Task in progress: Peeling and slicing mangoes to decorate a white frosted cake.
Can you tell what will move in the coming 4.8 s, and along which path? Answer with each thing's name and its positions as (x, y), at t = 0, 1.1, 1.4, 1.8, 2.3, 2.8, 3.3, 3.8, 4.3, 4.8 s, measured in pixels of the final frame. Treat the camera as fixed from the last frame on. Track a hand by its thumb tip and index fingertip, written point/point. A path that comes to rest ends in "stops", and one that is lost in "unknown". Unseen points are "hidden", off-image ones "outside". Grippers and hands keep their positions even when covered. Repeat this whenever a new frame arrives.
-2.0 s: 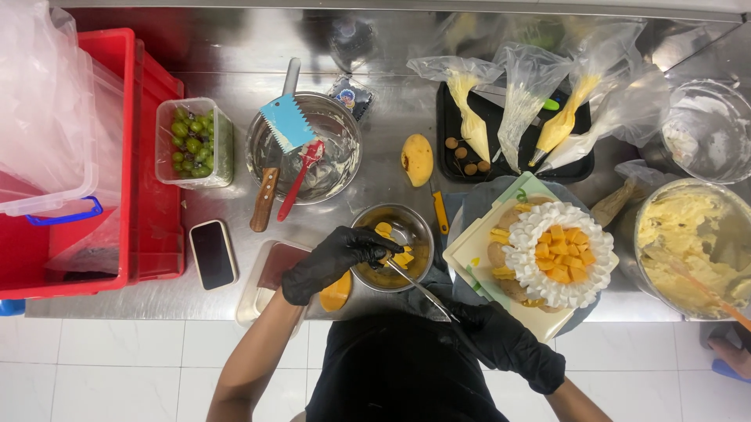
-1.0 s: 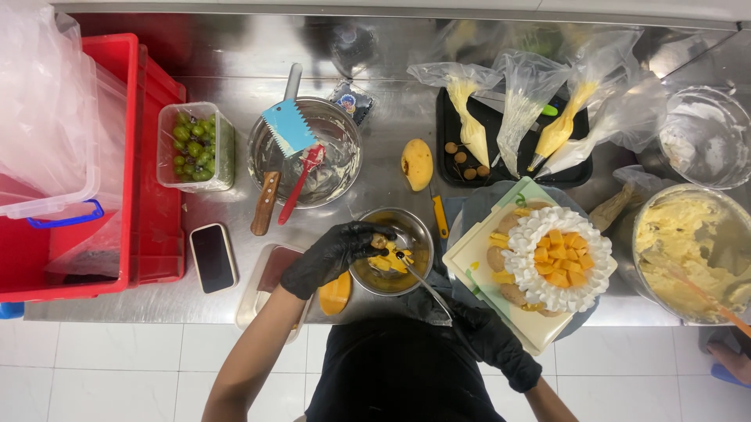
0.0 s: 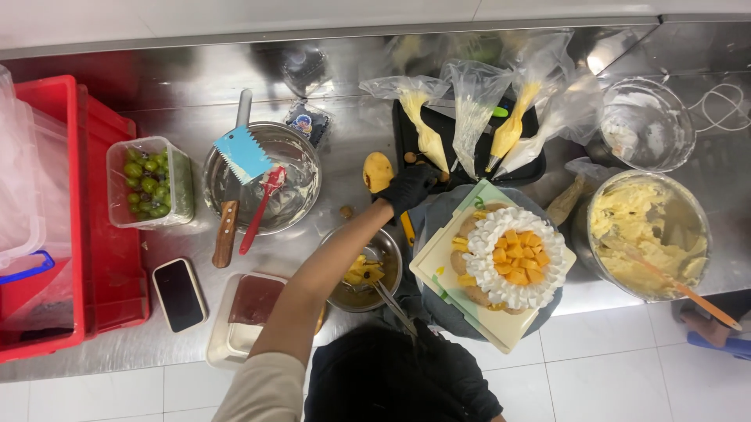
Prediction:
metal scissors: (398, 312) (391, 285) (380, 295) (383, 306) (378, 306) (375, 307) (376, 304) (378, 306) (392, 291) (396, 300)
small brown longan fruit: (444, 177) (318, 252) (266, 292) (289, 298) (290, 299) (291, 298) (305, 296) (300, 296) (303, 276) (279, 302)
left hand: (433, 182)/(437, 173) (354, 250)/(345, 225) (332, 273)/(320, 245) (338, 285)/(333, 261) (336, 286)/(325, 265) (332, 289)/(319, 265) (341, 291)/(331, 268) (333, 287)/(330, 264) (333, 261)/(330, 245) (328, 271)/(331, 246)
right hand: (419, 352)/(418, 320) (400, 327)/(399, 308) (406, 338)/(402, 322) (411, 350)/(403, 331) (403, 350)/(396, 349) (386, 356)/(391, 324) (390, 350)/(394, 321) (402, 337)/(387, 330) (400, 333)/(395, 320) (423, 347)/(413, 328)

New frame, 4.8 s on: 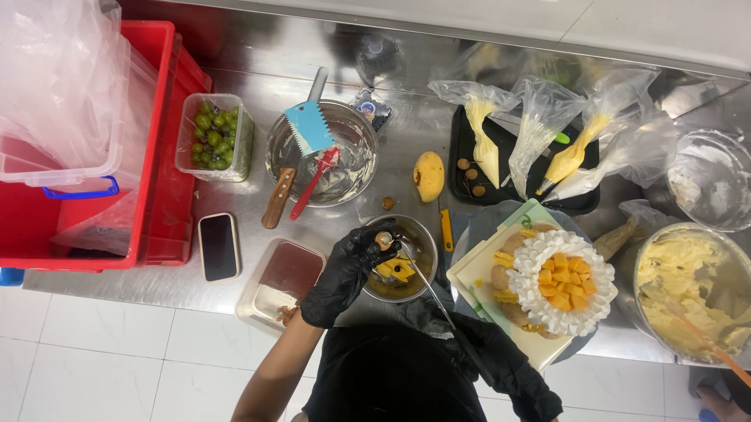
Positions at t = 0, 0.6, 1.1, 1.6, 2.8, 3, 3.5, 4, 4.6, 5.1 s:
left hand: (381, 248)/(386, 225) (389, 259)/(392, 233) (389, 261)/(385, 237) (381, 253)/(382, 230) (381, 253)/(393, 238) (379, 254)/(391, 239) (384, 246)/(390, 228) (391, 237)/(395, 227) (387, 244)/(393, 232) (382, 227)/(393, 225)
right hand: (452, 342)/(443, 324) (459, 355)/(451, 331) (432, 352)/(434, 314) (438, 347)/(435, 319) (438, 347)/(432, 332) (435, 343)/(435, 339) (443, 339)/(436, 324) (439, 335)/(433, 328) (421, 338)/(424, 322) (431, 349)/(430, 328)

